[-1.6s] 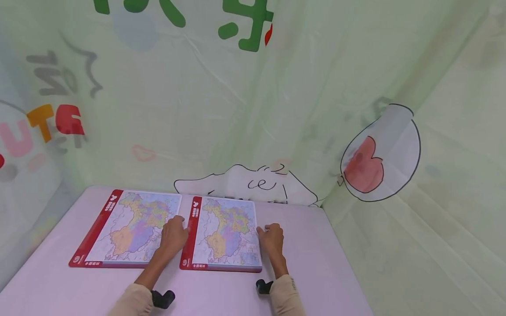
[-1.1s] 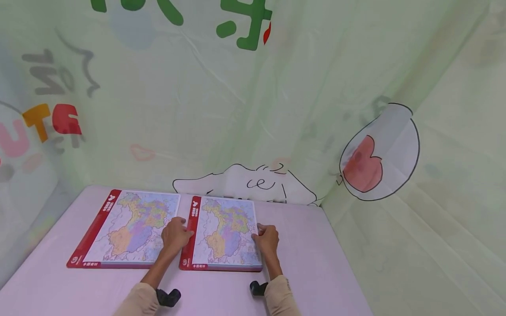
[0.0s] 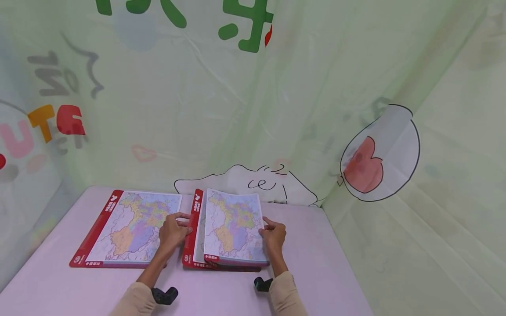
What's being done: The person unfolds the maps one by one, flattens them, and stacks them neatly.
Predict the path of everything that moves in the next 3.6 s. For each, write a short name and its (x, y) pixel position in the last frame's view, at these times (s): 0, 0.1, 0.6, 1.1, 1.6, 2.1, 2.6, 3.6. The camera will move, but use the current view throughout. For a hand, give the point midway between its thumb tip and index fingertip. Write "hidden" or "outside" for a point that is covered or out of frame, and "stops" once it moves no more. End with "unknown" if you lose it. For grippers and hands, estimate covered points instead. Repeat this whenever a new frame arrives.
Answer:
left hand: (202, 222) (200, 222) (192, 220) (174, 217) (159, 215) (149, 215) (143, 215) (136, 218)
right hand: (274, 223) (276, 222) (283, 221) (296, 222) (307, 226) (317, 228) (322, 230) (325, 230)

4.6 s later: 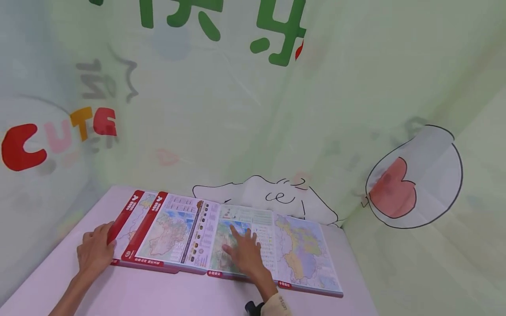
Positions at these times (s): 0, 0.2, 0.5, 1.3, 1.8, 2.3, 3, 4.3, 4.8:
red-edged folding map of China: (134, 221) (132, 223) (132, 225) (126, 254) (125, 263) (123, 265) (128, 267) (97, 291) (93, 294)
left hand: (126, 232) (129, 236) (128, 238) (119, 254) (114, 258) (112, 250) (106, 256) (70, 275) (67, 275)
right hand: (239, 234) (219, 244) (212, 250) (213, 250) (216, 241) (197, 267) (183, 278) (177, 288) (181, 292)

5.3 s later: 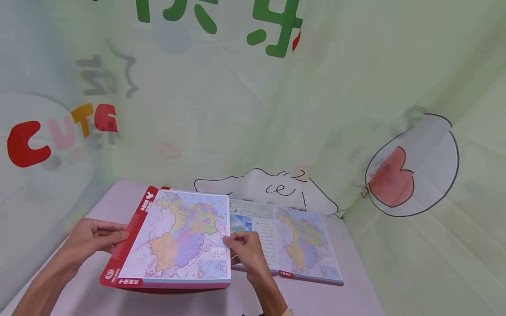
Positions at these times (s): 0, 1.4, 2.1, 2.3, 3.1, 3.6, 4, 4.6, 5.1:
red-edged folding map of China: (177, 237) (226, 228) (226, 228) (226, 228) (228, 223) (231, 222) (232, 223) (232, 225) (236, 226)
left hand: (140, 229) (206, 222) (206, 221) (205, 220) (190, 217) (178, 215) (172, 212) (165, 213) (164, 213)
right hand: (234, 240) (273, 231) (274, 228) (275, 228) (289, 226) (305, 229) (311, 231) (320, 234) (333, 237)

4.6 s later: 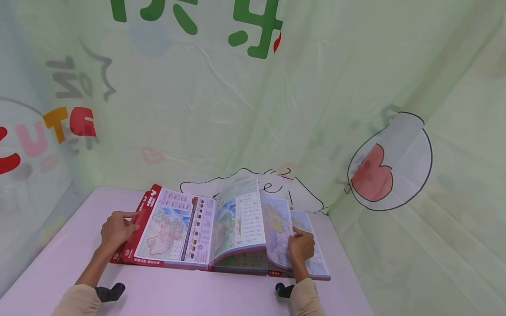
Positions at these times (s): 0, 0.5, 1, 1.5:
right hand: (307, 232) (319, 234) (325, 235) (332, 238)

